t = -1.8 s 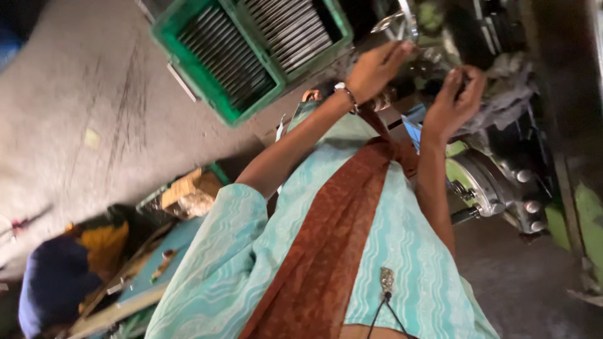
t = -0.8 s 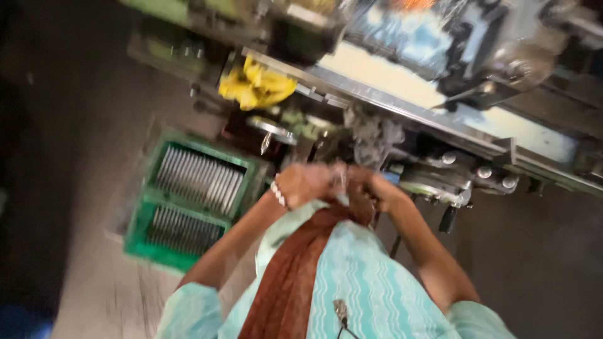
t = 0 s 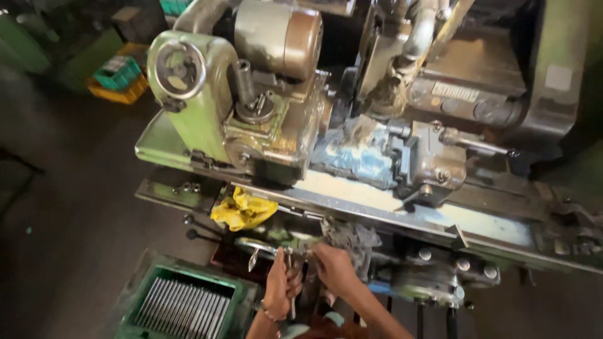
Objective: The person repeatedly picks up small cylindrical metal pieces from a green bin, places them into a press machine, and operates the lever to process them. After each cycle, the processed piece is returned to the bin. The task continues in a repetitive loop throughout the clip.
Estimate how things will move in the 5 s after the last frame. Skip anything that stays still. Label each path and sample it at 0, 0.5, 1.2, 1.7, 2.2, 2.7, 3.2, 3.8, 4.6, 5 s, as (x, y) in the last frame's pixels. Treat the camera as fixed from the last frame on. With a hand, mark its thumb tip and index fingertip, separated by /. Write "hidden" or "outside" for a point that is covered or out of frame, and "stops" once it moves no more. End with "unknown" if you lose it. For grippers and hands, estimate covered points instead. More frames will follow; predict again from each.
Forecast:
steel rod: (291, 287) (268, 318) (287, 275) (321, 256) (343, 247) (342, 252) (350, 247) (357, 231) (371, 225) (364, 187)
metal driving dog clamp: (296, 252) (279, 281) (299, 262) (333, 247) (354, 240) (357, 236) (366, 229) (370, 217) (377, 195) (368, 163)
steel lever with black knob: (479, 145) (479, 145) (479, 145) (479, 145) (479, 145) (479, 145) (479, 145) (479, 145) (479, 145) (525, 209)
left hand: (280, 249)/(287, 267) (278, 276)/(279, 286) (296, 258)/(292, 272) (332, 246)/(330, 259) (356, 239)/(357, 252) (357, 234)/(357, 250) (371, 228)/(365, 246) (373, 215)/(368, 233) (385, 202)/(382, 211) (376, 166)/(371, 170)
right hand: (317, 258)/(312, 247) (292, 291)/(293, 285) (308, 261)/(318, 256) (347, 253)/(357, 260) (373, 251)/(376, 255) (373, 245)/(376, 245) (383, 236)/(385, 240) (392, 227)/(395, 234) (478, 226)/(477, 238) (540, 238)/(558, 241)

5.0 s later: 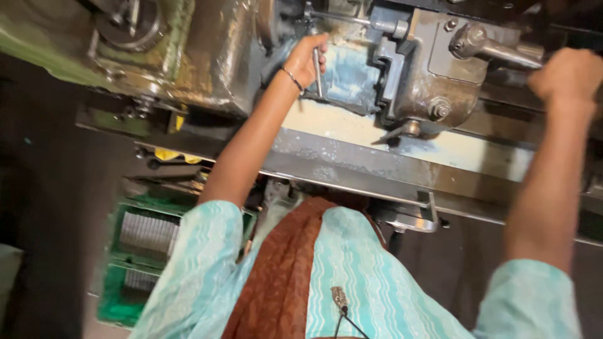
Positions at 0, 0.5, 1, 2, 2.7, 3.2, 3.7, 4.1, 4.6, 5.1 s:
steel rod: (317, 68) (313, 61) (315, 61) (337, 45) (338, 12) outside (339, 3) (333, 5) hidden hidden
steel rod: (339, 18) (339, 18) (339, 18) hidden (348, 27) (345, 5) (336, 11) (323, 36) (293, 63) (223, 208)
metal driving dog clamp: (314, 32) hidden hidden (311, 9) hidden hidden outside (302, 1) hidden hidden
metal driving dog clamp: (308, 12) (308, 12) (308, 12) hidden (306, 21) (304, 19) (299, 27) (290, 32) (273, 31) (233, 200)
steel lever with black knob: (514, 56) (519, 46) (516, 46) (508, 58) (507, 71) (499, 57) (500, 47) (498, 22) (498, 22) hidden
left hand: (325, 33)/(321, 41) (326, 33)/(322, 42) (324, 26)/(321, 31) (328, 1)/(332, 2) (331, 2)/outside outside outside (300, 9)/(303, 6) (291, 29)/(293, 22) (247, 187)/(242, 187)
right hand: (535, 78)/(557, 76) (544, 72)/(552, 69) (545, 73)/(549, 69) (516, 80)/(536, 80) (526, 95)/(534, 96) (516, 94)/(522, 89) (518, 80)/(526, 79) (560, 125)/(569, 124) (415, 165)/(419, 163) (365, 167)/(369, 162)

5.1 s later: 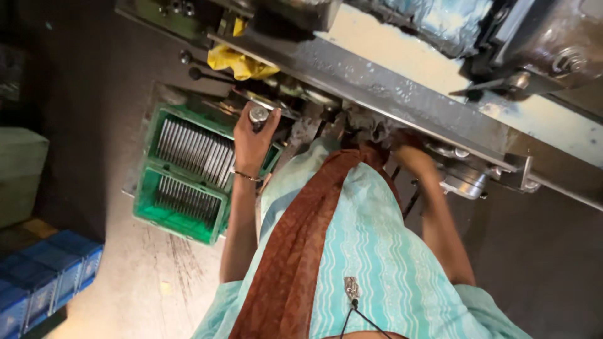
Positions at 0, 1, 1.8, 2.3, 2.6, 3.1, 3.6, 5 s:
steel rod: (258, 115) (289, 122) hidden hidden hidden hidden hidden hidden
steel rod: hidden hidden hidden hidden hidden hidden (294, 111) (321, 125)
metal driving dog clamp: (261, 115) (330, 145) (423, 125) (423, 165) (421, 158) (418, 159) (341, 117) (333, 124)
left hand: (278, 106)/(269, 106) (330, 132)/(319, 132) (276, 114)/(270, 102) (239, 138)/(238, 130) (248, 177)/(242, 165) (246, 161)/(245, 155) (286, 109)/(305, 114) (323, 133)/(316, 114)
right hand: (391, 133)/(396, 129) (344, 132)/(345, 138) (412, 117)/(417, 116) (423, 161)/(431, 162) (419, 156)/(426, 156) (419, 158)/(421, 156) (358, 119)/(357, 116) (358, 122)/(349, 129)

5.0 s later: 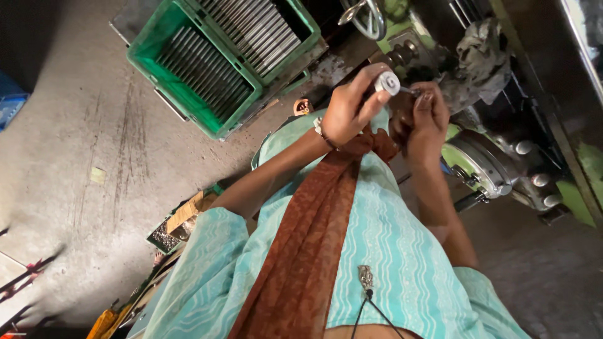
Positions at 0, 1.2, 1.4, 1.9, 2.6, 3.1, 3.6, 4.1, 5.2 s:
steel rod: (387, 84) (339, 111) (333, 112) (333, 107) (348, 42) (396, 32) (392, 33) (397, 50) (467, 18)
metal driving dog clamp: (399, 88) (373, 81) (366, 83) (364, 79) (379, 47) (426, 32) (426, 22) (449, 17) (503, 12)
left hand: (388, 94)/(386, 69) (354, 63)/(354, 96) (350, 63)/(355, 93) (366, 74)/(356, 89) (375, 49)/(353, 64) (427, 38)/(398, 48) (427, 20)/(404, 41) (455, 15)/(420, 37) (509, 7)/(465, 42)
right hand: (428, 94)/(411, 98) (380, 100)/(395, 95) (381, 96)/(389, 91) (375, 98)/(385, 94) (410, 66)/(443, 80) (456, 51)/(461, 78) (445, 51)/(439, 63) (474, 48)/(466, 54) (535, 41)/(518, 58)

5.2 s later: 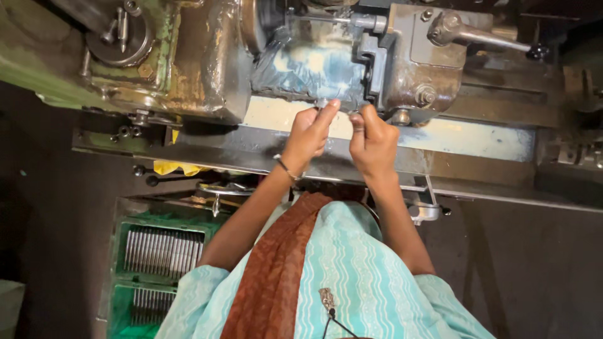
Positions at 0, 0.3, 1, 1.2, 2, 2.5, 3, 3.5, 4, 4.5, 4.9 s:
steel rod: (322, 19) (322, 19) (322, 19) (322, 19) (322, 19) (377, 20) (362, 31) (364, 25) (366, 24) (311, 56) (189, 167)
steel rod: (320, 118) (336, 112) (320, 65) (322, 59) (343, 62) (349, 37) (343, 36) (348, 31) (353, 27) hidden hidden
metal driving dog clamp: (290, 16) (290, 16) hidden hidden hidden hidden (305, 38) (311, 41) (307, 43) (293, 42) (201, 153)
metal driving dog clamp: (334, 106) (345, 98) (312, 29) (314, 31) (322, 35) hidden hidden hidden hidden hidden hidden
steel lever with black knob: (490, 40) (490, 40) (497, 51) (498, 55) (504, 66) (494, 71) (503, 77) (504, 77) (515, 65) (499, 37) (499, 37)
left hand: (337, 101)/(332, 127) (356, 98)/(349, 121) (329, 33)/(325, 37) (329, 26)/(326, 34) (344, 33)/(341, 33) (343, 10)/(341, 10) (330, 16)/(327, 14) (331, 18)/(334, 17) (328, 23)/(328, 19) (309, 52)/(294, 55) (212, 156)/(208, 152)
right hand: (358, 112)/(361, 122) (381, 104)/(381, 119) (519, 67)/(530, 55) (521, 79)/(528, 69) (530, 94)/(533, 89) (512, 105)/(524, 106) (525, 106)/(533, 108) (521, 109)/(529, 109) (525, 97)/(550, 84) (429, 199)/(434, 198) (402, 161)/(407, 155)

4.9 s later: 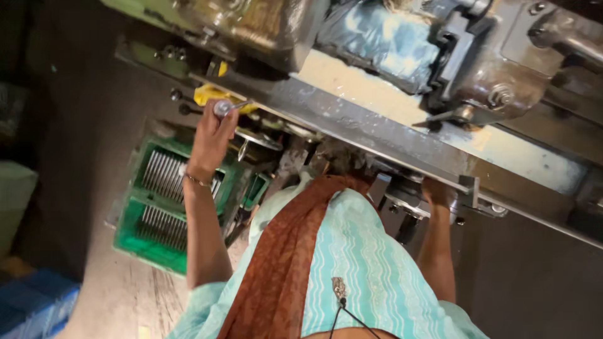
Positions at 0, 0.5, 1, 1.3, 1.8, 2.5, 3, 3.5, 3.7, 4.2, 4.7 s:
steel rod: (221, 109) (273, 139) (265, 153) (267, 139) (300, 181) hidden hidden hidden hidden hidden hidden
steel rod: hidden hidden hidden hidden hidden hidden hidden hidden hidden (310, 145) (304, 158)
metal driving dog clamp: (227, 107) (274, 138) (301, 161) (305, 149) (302, 126) (382, 196) (378, 191) (374, 191) (361, 189) (311, 141) (312, 152)
left hand: (237, 113)/(233, 108) (284, 131)/(278, 133) (299, 154)/(290, 150) (302, 146)/(294, 146) (299, 141)/(307, 146) (257, 173)/(254, 171) unknown
right hand: (418, 170)/(425, 166) (311, 131)/(303, 135) (314, 152)/(312, 156) (307, 149)/(312, 160) (314, 131)/(315, 125) (382, 193)/(382, 192) (382, 190)/(382, 189) (377, 190)/(378, 190) (364, 187)/(365, 186) (320, 137)/(324, 137) (319, 157)/(318, 151)

